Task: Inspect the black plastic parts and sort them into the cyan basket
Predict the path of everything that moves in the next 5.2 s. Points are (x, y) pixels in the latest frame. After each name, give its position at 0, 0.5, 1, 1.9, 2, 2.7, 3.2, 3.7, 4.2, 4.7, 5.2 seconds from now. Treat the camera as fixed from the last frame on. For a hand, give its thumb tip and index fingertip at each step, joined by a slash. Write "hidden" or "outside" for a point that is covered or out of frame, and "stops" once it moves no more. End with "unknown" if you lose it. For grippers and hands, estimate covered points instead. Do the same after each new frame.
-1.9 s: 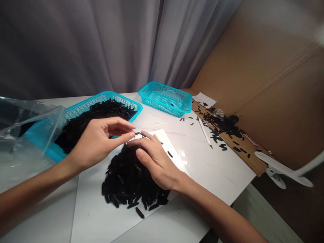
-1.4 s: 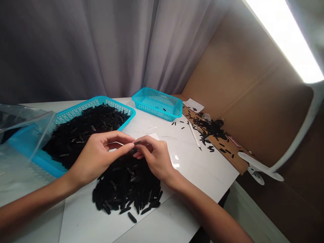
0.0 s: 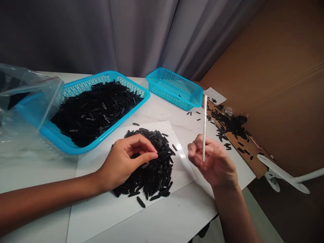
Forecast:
white craft knife: (205, 130) (220, 164) (218, 205) (215, 222) (228, 220) (188, 142) (180, 148) (176, 144) (169, 147) (172, 147) (175, 144)
small black plastic part: (156, 155) (162, 157) (164, 158) (164, 164) (164, 165) (162, 171) (161, 172) (167, 160) (166, 164) (166, 164) (162, 152)
left hand: (158, 154)/(154, 153) (158, 157)/(155, 152) (159, 159)/(155, 150) (156, 168)/(140, 188) (154, 167)/(136, 189) (163, 165)/(141, 153) (162, 166)/(137, 156) (166, 163)/(171, 157) (163, 167)/(167, 167) (163, 168)/(166, 168) (159, 156)/(161, 155)
right hand: (202, 147)/(202, 151) (187, 160)/(195, 160) (185, 183)/(182, 179) (194, 199)/(173, 190) (186, 182)/(174, 187) (169, 158)/(171, 158) (168, 160)/(171, 158) (171, 153)/(169, 150) (166, 157)/(166, 155) (164, 158)/(168, 156) (168, 145)/(169, 146)

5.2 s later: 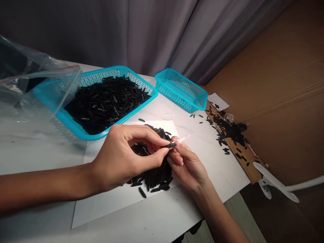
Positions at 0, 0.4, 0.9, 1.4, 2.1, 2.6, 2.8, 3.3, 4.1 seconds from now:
white craft knife: (181, 140) (239, 183) (221, 199) (193, 196) (186, 202) (200, 206) (202, 204) (204, 203) (203, 201)
left hand: (167, 149)/(169, 148) (167, 148)/(170, 144) (170, 149)/(171, 145) (167, 147)/(168, 150) (169, 153)/(170, 154) (169, 151)/(166, 153) (167, 151)/(163, 154) (167, 151)/(162, 154) (171, 147)/(165, 151)
right hand: (174, 141)/(174, 142) (190, 160)/(197, 156) (184, 169)/(183, 158) (181, 171)/(172, 162) (172, 163)/(170, 173) (182, 162)/(179, 161) (179, 164)/(177, 161) (178, 167)/(179, 161) (189, 169)/(185, 167)

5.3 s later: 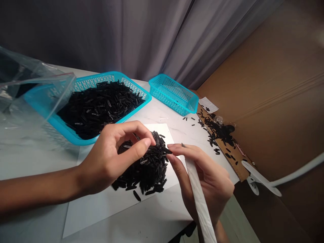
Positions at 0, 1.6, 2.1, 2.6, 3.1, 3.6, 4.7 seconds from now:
white craft knife: (198, 196) (193, 170) (187, 154) (187, 149) stops
handful of black plastic parts: hidden hidden hidden hidden (144, 146) (150, 140) (151, 142)
left hand: (151, 139)/(152, 149) (116, 94)/(119, 94) (155, 157)/(155, 135) (154, 152)/(152, 136) (146, 137)/(147, 123) (148, 133)/(150, 128) (154, 145)/(166, 132)
right hand: (171, 155)/(171, 152) (170, 136)/(167, 134) (188, 137)/(176, 129) (158, 150)/(157, 132) (134, 157)/(140, 132) (144, 142)/(143, 135) (147, 127)/(146, 128)

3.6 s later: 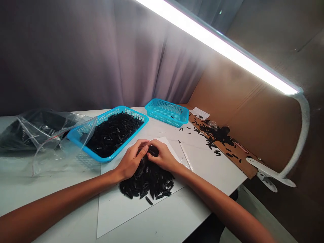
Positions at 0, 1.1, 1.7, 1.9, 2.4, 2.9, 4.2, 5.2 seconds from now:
handful of black plastic parts: (152, 151) (152, 152) (156, 153) (157, 154) (159, 149) (159, 150) (158, 152) (160, 150)
left hand: (148, 146)/(151, 142) (154, 154)/(160, 142) (152, 148)/(154, 139) (152, 148)/(154, 143) (147, 142)/(149, 139) (147, 142)/(147, 140) (148, 149)/(150, 146) (146, 143)/(146, 141)
right hand: (148, 155)/(146, 149) (148, 142)/(147, 142) (149, 139)/(147, 145) (149, 139)/(144, 149) (151, 135)/(149, 145) (151, 138)/(150, 144) (150, 138)/(149, 148) (151, 139)/(151, 146)

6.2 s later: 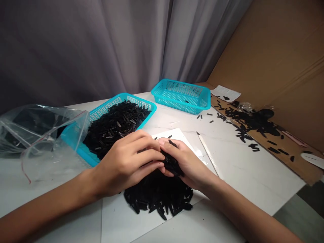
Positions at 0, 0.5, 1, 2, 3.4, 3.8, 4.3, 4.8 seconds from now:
handful of black plastic parts: (172, 162) (172, 157) stops
left hand: (160, 159)/(164, 157) (153, 146)/(154, 147) (138, 130)/(146, 117) (153, 145)/(153, 144) (153, 146)/(154, 149) (153, 144)/(153, 145) (154, 148)/(154, 149) (152, 148)/(152, 148)
right hand: (157, 138)/(159, 154) (158, 140)/(158, 148) (161, 136)/(162, 146) (160, 140)/(159, 150) (160, 141)/(160, 145) (161, 142)/(161, 145) stops

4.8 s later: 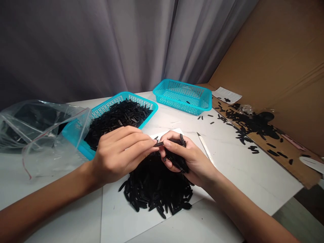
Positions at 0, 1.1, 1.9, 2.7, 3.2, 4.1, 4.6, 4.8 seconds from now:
handful of black plastic parts: (176, 156) (174, 158) (172, 159) (174, 155) (173, 154) (173, 148) stops
left hand: (154, 147)/(155, 147) (161, 159)/(165, 155) (154, 147)/(156, 146) (157, 147)/(157, 142) (157, 149)/(156, 144) (154, 146)/(155, 143) stops
right hand: (164, 140)/(164, 146) (159, 139)/(159, 147) (156, 143)/(149, 143) (159, 141)/(158, 144) (159, 139)/(160, 148) (158, 142)/(156, 143) (160, 140)/(160, 142) (160, 141)/(159, 142)

